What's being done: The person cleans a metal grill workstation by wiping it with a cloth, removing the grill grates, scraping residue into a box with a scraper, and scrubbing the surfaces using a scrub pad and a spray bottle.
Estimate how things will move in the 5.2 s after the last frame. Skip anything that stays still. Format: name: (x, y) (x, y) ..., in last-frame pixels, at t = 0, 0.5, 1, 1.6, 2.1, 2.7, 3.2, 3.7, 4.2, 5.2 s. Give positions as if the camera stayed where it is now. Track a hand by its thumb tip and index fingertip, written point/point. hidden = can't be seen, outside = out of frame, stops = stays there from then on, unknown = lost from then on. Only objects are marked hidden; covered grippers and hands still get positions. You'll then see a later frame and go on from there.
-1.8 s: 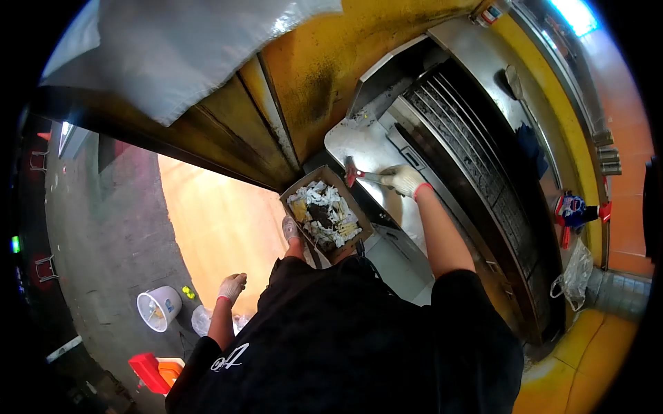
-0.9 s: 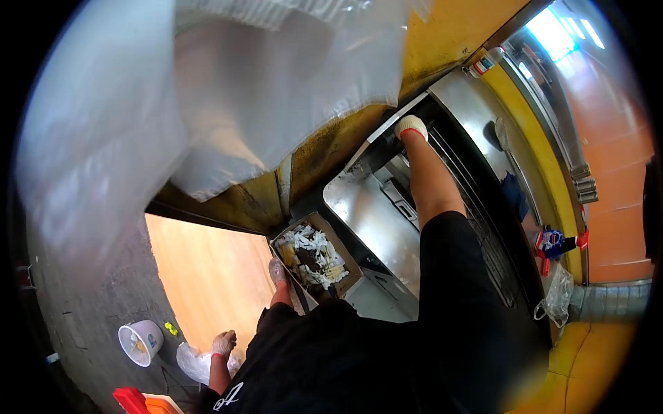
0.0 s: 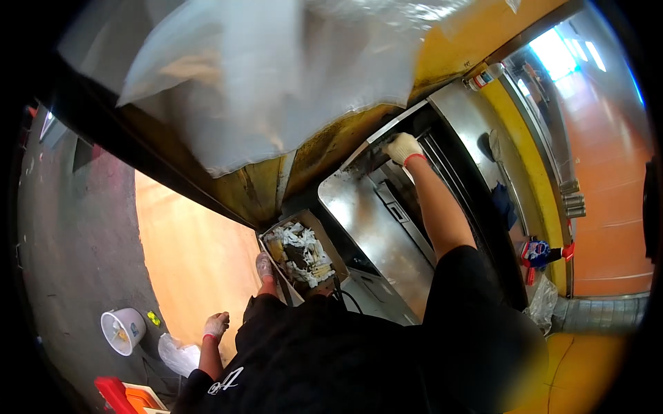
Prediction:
scraper with red head and grey handle: (379, 151) (363, 167) (362, 190) (351, 186) (355, 184) (367, 187) (342, 219) (340, 187) (362, 197) (383, 242)
left hand: (227, 312)/(229, 318) (227, 318)/(228, 324) (232, 307)/(235, 314) (234, 315)/(236, 322) (235, 312)/(236, 319) (238, 319)/(240, 328) (235, 314)/(238, 321) (237, 313)/(237, 319) (239, 313)/(241, 321) (241, 307)/(240, 313)
right hand: (384, 149)/(391, 147) (369, 156)/(373, 157) (367, 197)/(373, 192) (355, 197)/(358, 189) (368, 199)/(363, 185) (376, 202)/(374, 189) (350, 233)/(350, 225) (349, 208)/(348, 197) (370, 217)/(369, 207) (395, 253)/(389, 253)

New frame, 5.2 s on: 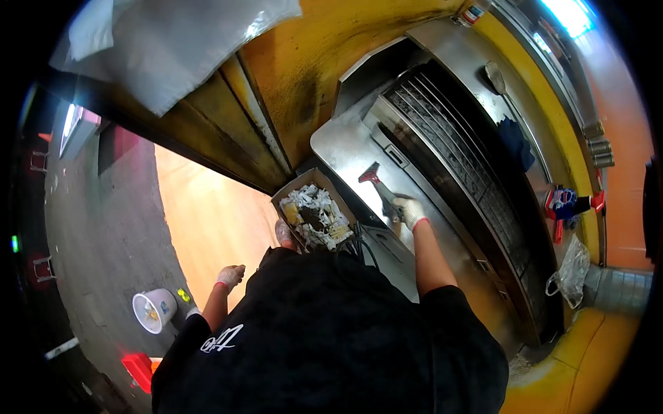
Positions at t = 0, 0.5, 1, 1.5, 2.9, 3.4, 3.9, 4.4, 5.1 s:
scraper with red head and grey handle: (379, 186) (354, 170) (321, 189) (352, 232) (419, 329) (487, 335) (502, 321) (491, 291) (451, 237)
left hand: (244, 264)/(245, 271) (241, 258)/(241, 265) (240, 256)/(241, 262) (263, 330)/(266, 334) (291, 346)/(289, 352) (362, 338)/(357, 341) (370, 358)/(362, 360) (358, 350)/(353, 354) (310, 326)/(309, 331)
right hand: (393, 198)/(387, 199) (369, 184)/(364, 181) (336, 199)/(339, 198) (358, 238)/(358, 233) (417, 343)/(421, 338) (485, 345)/(485, 340) (503, 330)/(502, 328) (495, 300)/(497, 295) (459, 247)/(461, 246)

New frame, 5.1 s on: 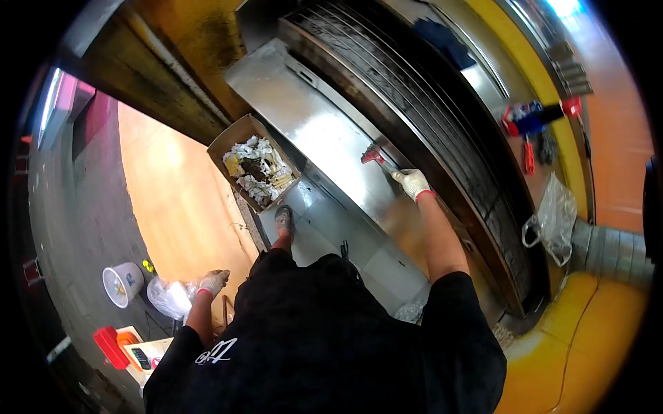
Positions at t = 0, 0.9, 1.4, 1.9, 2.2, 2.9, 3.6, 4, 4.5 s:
scraper with red head and grey handle: (383, 164) (242, 96) (235, 145) (271, 173) (256, 154) (243, 81) (253, 154) (267, 185) (322, 219)
left hand: (228, 270)/(229, 276) (220, 288)/(227, 295) (230, 290)/(236, 294) (241, 313)/(243, 317) (225, 279)/(231, 283) (218, 284)/(225, 288) (236, 300)/(241, 300) (231, 290)/(236, 296) (245, 262)/(243, 264)
right hand: (393, 175)/(399, 176) (255, 97)/(265, 96) (247, 152)/(248, 139) (280, 188)/(282, 176) (277, 165)/(273, 164) (255, 86)/(264, 79) (268, 173)/(263, 157) (283, 195)/(283, 187) (350, 238)/(340, 225)

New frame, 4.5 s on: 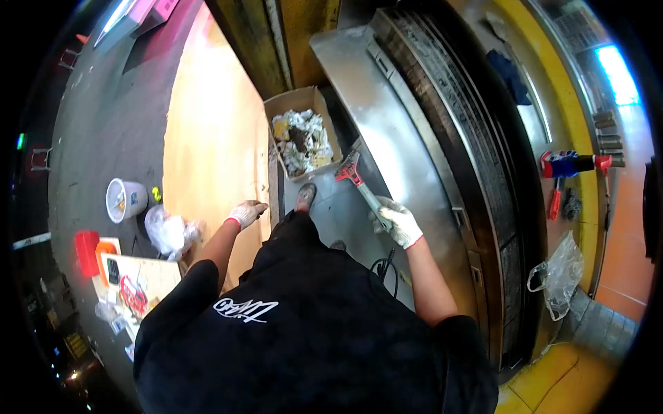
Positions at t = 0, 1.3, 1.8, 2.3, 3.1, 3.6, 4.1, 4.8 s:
scraper with red head and grey handle: (360, 185) (319, 173) (336, 196) (328, 172) (326, 162) (318, 159) (304, 155) (303, 182)
left hand: (265, 206)/(261, 209) (296, 173)/(302, 174) (297, 172)/(302, 174) (296, 172)/(302, 176) (284, 181)/(289, 188) (246, 240)/(248, 248) (253, 242)/(255, 250) (244, 234)/(247, 242)
right hand: (381, 209)/(373, 199) (325, 185)/(329, 181) (337, 207)/(341, 208) (328, 180)/(329, 186) (329, 167)/(339, 169) (321, 161)/(330, 163) (305, 159)/(315, 165) (313, 195)/(318, 189)

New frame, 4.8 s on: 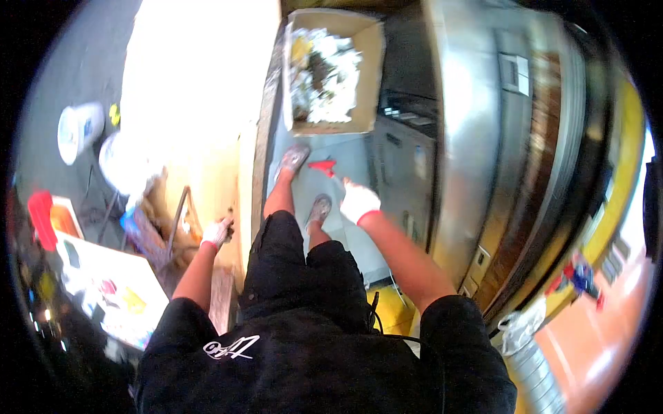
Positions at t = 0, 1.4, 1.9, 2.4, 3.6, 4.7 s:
scraper with red head and grey handle: (333, 175) (547, 297) (544, 314) (544, 314) (545, 294) (442, 313)
left hand: (232, 216)/(234, 224) (273, 267)/(264, 265) (307, 225)/(295, 223) (276, 218)/(265, 216) (301, 266)/(296, 274) (500, 122)/(492, 110)
right hand: (343, 198)/(348, 184) (537, 303)/(541, 301) (460, 313)/(465, 301) (467, 329)/(462, 319) (538, 307)/(539, 304) (432, 329)/(434, 324)

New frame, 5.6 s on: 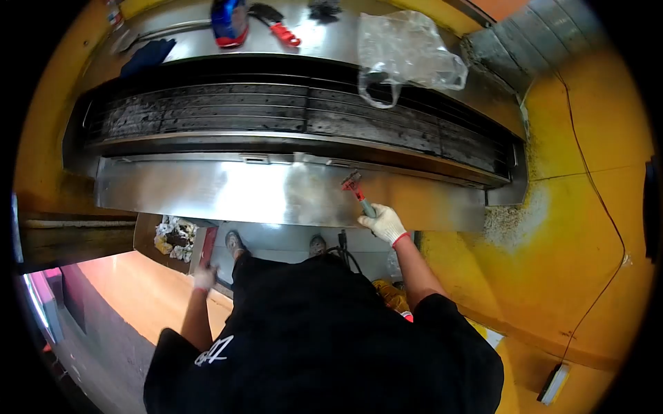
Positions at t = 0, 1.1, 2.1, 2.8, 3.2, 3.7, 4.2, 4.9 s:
scraper with red head and grey handle: (360, 198) (486, 189) (435, 164) (357, 148) (316, 145) (254, 138) (282, 139) (235, 139)
left hand: (215, 271)/(210, 268) (313, 312)/(311, 313) (328, 324)/(327, 326) (264, 335)/(265, 338) (216, 316)/(220, 320) (173, 323)/(175, 327) (162, 328)/(165, 331) (172, 327)/(175, 331)
right hand: (360, 221)/(365, 217) (488, 195)/(490, 192) (435, 169)/(440, 170) (350, 154)/(362, 158) (305, 148)/(319, 152) (239, 146)/(257, 149) (265, 146)/(284, 149) (217, 145)/(238, 147)

